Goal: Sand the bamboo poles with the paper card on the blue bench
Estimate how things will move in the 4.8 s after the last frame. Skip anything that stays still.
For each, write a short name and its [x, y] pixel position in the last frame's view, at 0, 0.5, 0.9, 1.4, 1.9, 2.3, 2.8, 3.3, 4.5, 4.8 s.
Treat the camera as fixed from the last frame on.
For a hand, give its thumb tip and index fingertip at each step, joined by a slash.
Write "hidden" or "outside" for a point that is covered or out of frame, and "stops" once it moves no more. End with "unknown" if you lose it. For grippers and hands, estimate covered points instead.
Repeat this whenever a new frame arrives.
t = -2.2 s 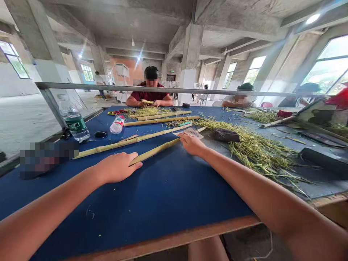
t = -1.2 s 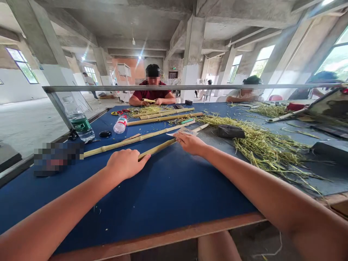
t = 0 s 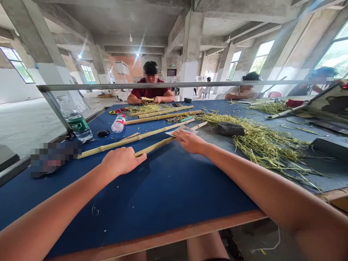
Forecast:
left hand: [146, 153]/[132, 162] [145, 155]/[131, 166] [142, 159]/[130, 168] stops

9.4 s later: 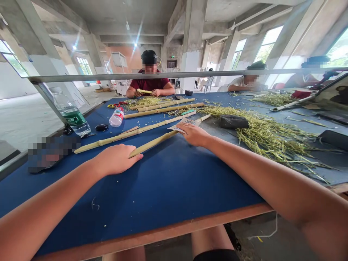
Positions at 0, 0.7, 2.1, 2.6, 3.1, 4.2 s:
printed sandpaper card: [184, 126] [181, 127] [181, 127] [181, 127] [181, 127] [193, 121]
right hand: [181, 131]/[173, 127] [175, 135]/[170, 129] [175, 138]/[170, 129] [175, 138]/[170, 129] [175, 138]/[169, 129] [188, 126]/[182, 123]

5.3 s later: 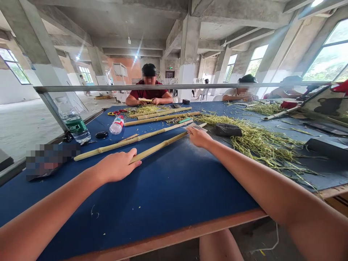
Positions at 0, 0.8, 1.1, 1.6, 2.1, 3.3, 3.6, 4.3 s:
printed sandpaper card: [195, 129] [174, 135] [175, 135] [175, 135] [174, 136] [177, 134] [186, 130] [180, 133]
right hand: [188, 132]/[184, 129] [173, 141]/[167, 137] [173, 142]/[166, 138] [172, 142]/[167, 138] [172, 143]/[167, 138] [175, 139]/[170, 135] [181, 134]/[176, 132] [178, 138]/[172, 134]

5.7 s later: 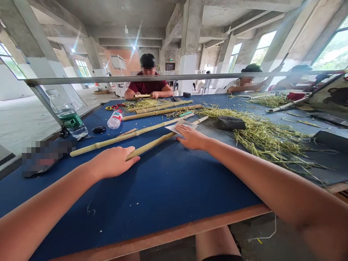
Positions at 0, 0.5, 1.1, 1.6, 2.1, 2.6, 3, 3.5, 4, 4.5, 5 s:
printed sandpaper card: [181, 128] [181, 127] [181, 128] [182, 125] [184, 125] [179, 126] [174, 128] [175, 128] [191, 120] [195, 119] [199, 118]
right hand: [176, 138]/[173, 128] [176, 138]/[172, 128] [175, 138]/[170, 128] [177, 132]/[172, 127] [179, 130]/[174, 127] [175, 131]/[169, 129] [173, 133]/[166, 131] [173, 134]/[167, 131] [187, 127]/[182, 126] [192, 124]/[187, 125] [195, 126]/[189, 126]

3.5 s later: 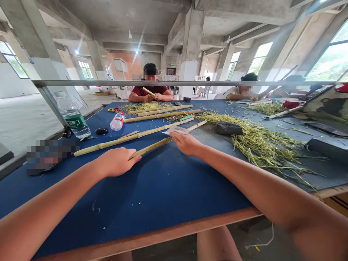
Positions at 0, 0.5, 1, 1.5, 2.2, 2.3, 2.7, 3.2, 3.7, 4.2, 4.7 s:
printed sandpaper card: [175, 131] [191, 124] [194, 123] [199, 122] [202, 123] [183, 129] [203, 122] [195, 122] [184, 125] [172, 130] [171, 131]
right hand: [174, 137]/[167, 134] [187, 131]/[183, 129] [192, 128]/[187, 128] [195, 130]/[189, 129] [199, 128]/[195, 129] [181, 133]/[176, 132] [200, 126]/[196, 128] [198, 128]/[194, 129] [187, 131]/[182, 131] [176, 136]/[168, 133] [174, 137]/[167, 135]

